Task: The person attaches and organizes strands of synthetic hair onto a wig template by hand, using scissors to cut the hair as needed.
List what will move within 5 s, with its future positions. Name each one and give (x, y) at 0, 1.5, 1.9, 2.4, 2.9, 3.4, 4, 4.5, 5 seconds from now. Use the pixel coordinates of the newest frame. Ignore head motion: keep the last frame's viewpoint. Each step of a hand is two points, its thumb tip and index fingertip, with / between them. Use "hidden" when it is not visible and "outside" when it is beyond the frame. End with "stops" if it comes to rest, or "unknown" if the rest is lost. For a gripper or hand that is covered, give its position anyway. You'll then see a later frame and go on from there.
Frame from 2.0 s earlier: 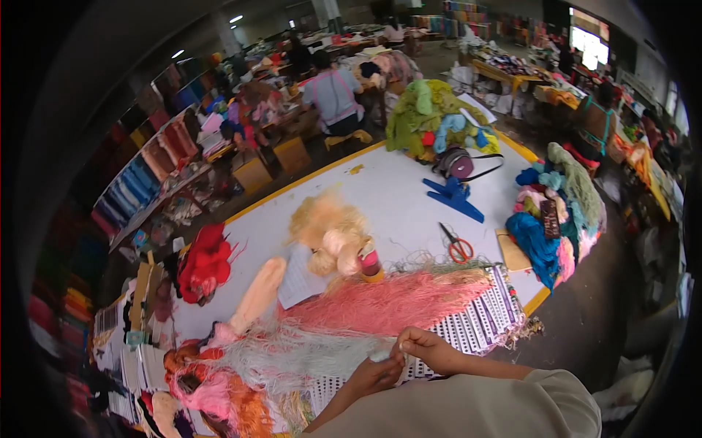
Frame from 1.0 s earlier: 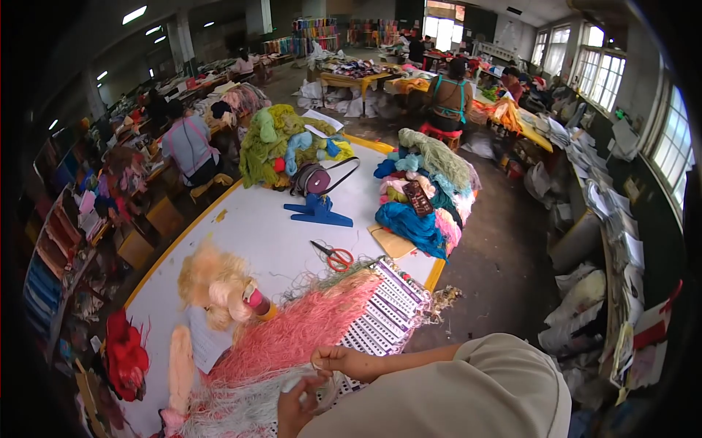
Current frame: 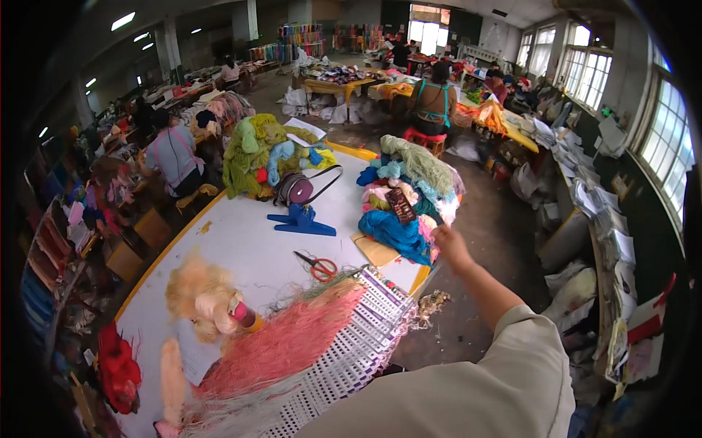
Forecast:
pale silver-blue thread bundle: (225, 414) (278, 378) (278, 378) (280, 378) (250, 390) (241, 381) (258, 362) (263, 363) (265, 361)
left hand: (135, 382)/(134, 369) (316, 353)/(318, 357) (310, 357)/(313, 360) (321, 359)/(325, 357) (222, 385)/(227, 385) (261, 364)/(256, 354) (263, 352)/(277, 342) (263, 354)/(277, 339) (269, 352)/(280, 337)
right hand: (435, 234)/(432, 238) (320, 348)/(320, 346) (321, 349)/(322, 348) (320, 350)/(320, 348) (328, 359)/(326, 352) (296, 353)/(295, 349) (282, 349)/(282, 351) stops

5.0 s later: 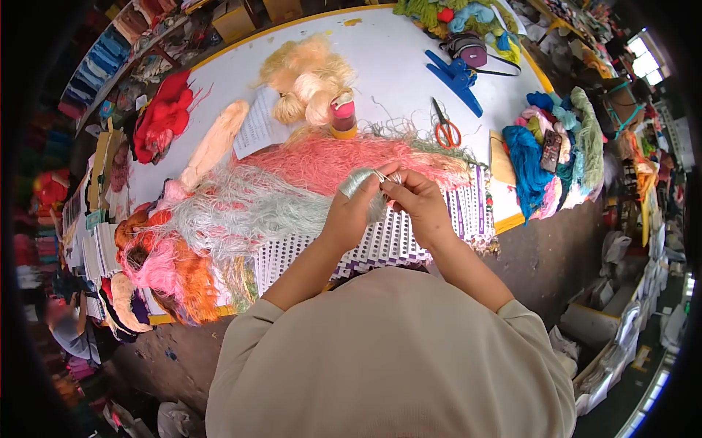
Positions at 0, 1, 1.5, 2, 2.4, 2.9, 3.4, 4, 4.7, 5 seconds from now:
pale silver-blue thread bundle: (355, 182) (299, 197) (280, 194) (336, 198) (340, 199) (334, 196) (341, 202) (298, 188) (358, 174) (351, 175)
left hand: (372, 176)/(392, 168) (244, 175)/(245, 169) (300, 202)/(304, 192) (392, 204)/(392, 211) (389, 209)/(389, 212) (376, 199)/(378, 207) (394, 211)/(389, 215) (278, 167)/(285, 172) (376, 169)/(391, 162) (367, 169)/(382, 169)
right hand: (388, 186)/(386, 187) (524, 175)/(520, 177) (507, 186)/(506, 183) (401, 203)/(401, 202) (400, 202)/(401, 200) (402, 205)/(403, 205) (398, 210)/(398, 205) (392, 216)/(397, 208) (389, 180)/(387, 178) (395, 173)/(392, 176)

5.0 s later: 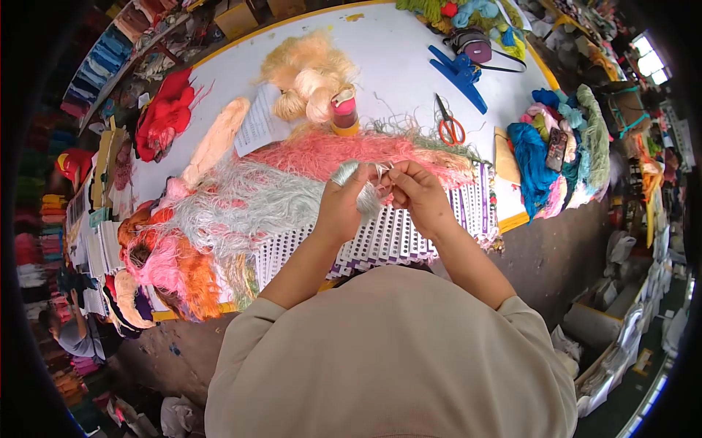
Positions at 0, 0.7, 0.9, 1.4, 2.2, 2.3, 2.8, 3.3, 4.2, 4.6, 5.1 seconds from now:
pale silver-blue thread bundle: (348, 175) (363, 185) (365, 184) (361, 173) (379, 191) (386, 195) (298, 191) (278, 189) (345, 198) stops
left hand: (364, 169)/(380, 169) (360, 157)/(383, 160) (355, 153)/(389, 158) (377, 167)/(394, 162) (387, 197)/(386, 200) (390, 198)/(391, 204) (229, 171)/(234, 169) (298, 206)/(305, 196) (402, 204)/(400, 209) (396, 196)/(397, 198) (387, 198)/(385, 201)
right hand: (393, 173)/(390, 176) (389, 176)/(385, 177) (399, 169)/(394, 171) (393, 175)/(391, 174) (413, 208)/(414, 205) (417, 196)/(419, 195) (488, 184)/(486, 180) (516, 173)/(513, 174) (410, 198)/(410, 197) (410, 202)/(409, 199) (405, 208)/(406, 201)

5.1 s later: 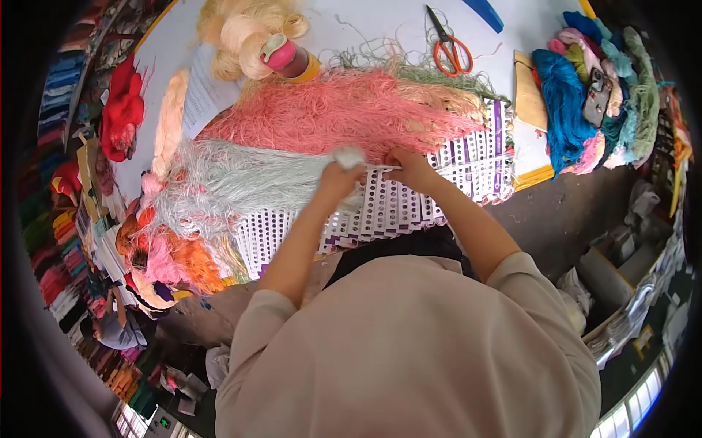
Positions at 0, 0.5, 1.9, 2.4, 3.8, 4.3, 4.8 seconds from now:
pale silver-blue thread bundle: (302, 173) (215, 197) (253, 223) (266, 220) (308, 174) (319, 168) (309, 169)
left hand: (359, 168)/(358, 170) (225, 181)/(240, 180) (258, 215)/(297, 198) (277, 226)/(310, 192) (389, 175)/(389, 181) (395, 165)/(394, 170) (365, 161)/(367, 168)
right hand: (387, 176)/(389, 163) (376, 177)/(383, 168) (302, 220)/(297, 214) (301, 219)/(302, 215) (402, 165)/(403, 161) stops

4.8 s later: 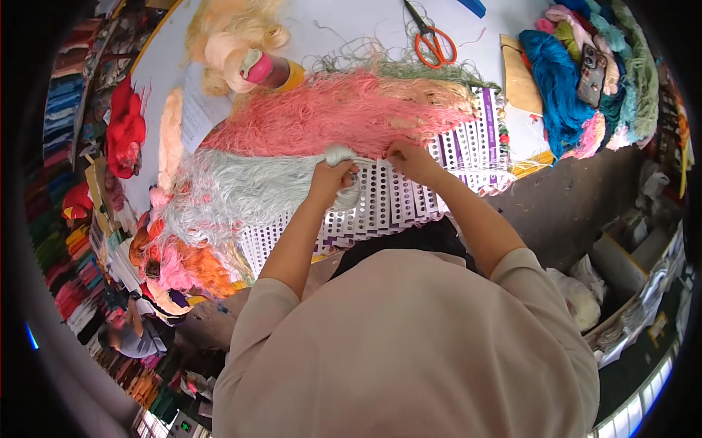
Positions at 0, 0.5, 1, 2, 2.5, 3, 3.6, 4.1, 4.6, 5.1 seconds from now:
pale silver-blue thread bundle: (298, 175) (302, 176) (297, 179) (256, 218) (260, 235) (259, 231) (265, 230) (255, 230) (231, 196) (317, 170)
left hand: (352, 162)/(354, 169) (369, 168)/(373, 167) (276, 165)/(281, 169) (261, 218)/(293, 189) (242, 221)/(283, 198) (240, 221)/(289, 193) (251, 216)/(295, 189) (260, 217)/(277, 206) (172, 213)/(176, 204) (390, 162)/(388, 172)
right hand: (392, 160)/(392, 158) (389, 166)/(393, 161) (385, 176)/(389, 162) (291, 225)/(293, 216) (287, 230)/(287, 224) (282, 226)/(283, 222) (291, 228)/(288, 219) (352, 218)/(352, 215) (644, 175)/(639, 172) (401, 154)/(401, 150)

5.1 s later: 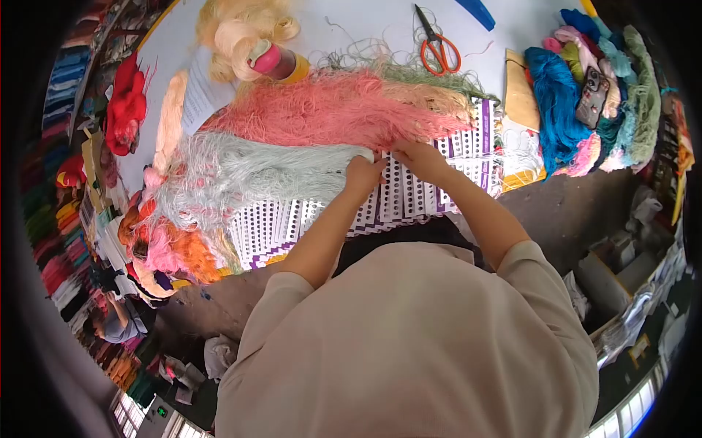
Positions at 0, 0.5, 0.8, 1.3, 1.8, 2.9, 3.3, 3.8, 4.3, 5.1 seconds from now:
pale silver-blue thread bundle: (313, 164) (316, 162) (313, 162) (316, 166) (285, 173) (249, 242) (252, 256) (254, 251) (256, 250) (249, 241)
left hand: (384, 163)/(382, 172) (386, 160)/(386, 164) (370, 157)/(371, 162) (373, 162)/(382, 160) (255, 161)/(263, 164) (245, 241)/(277, 216) (241, 241)/(278, 228) (229, 246)/(279, 218) (256, 254)/(291, 227) (273, 245)/(290, 227)
right hand: (396, 155)/(396, 152) (394, 156)/(395, 152) (396, 156)/(396, 153) (393, 161)/(393, 156) (389, 172)/(389, 154) (283, 243)/(285, 242) (275, 255)/(278, 252) (278, 251)/(281, 245) (290, 254)/(289, 249) (308, 251)/(304, 245)

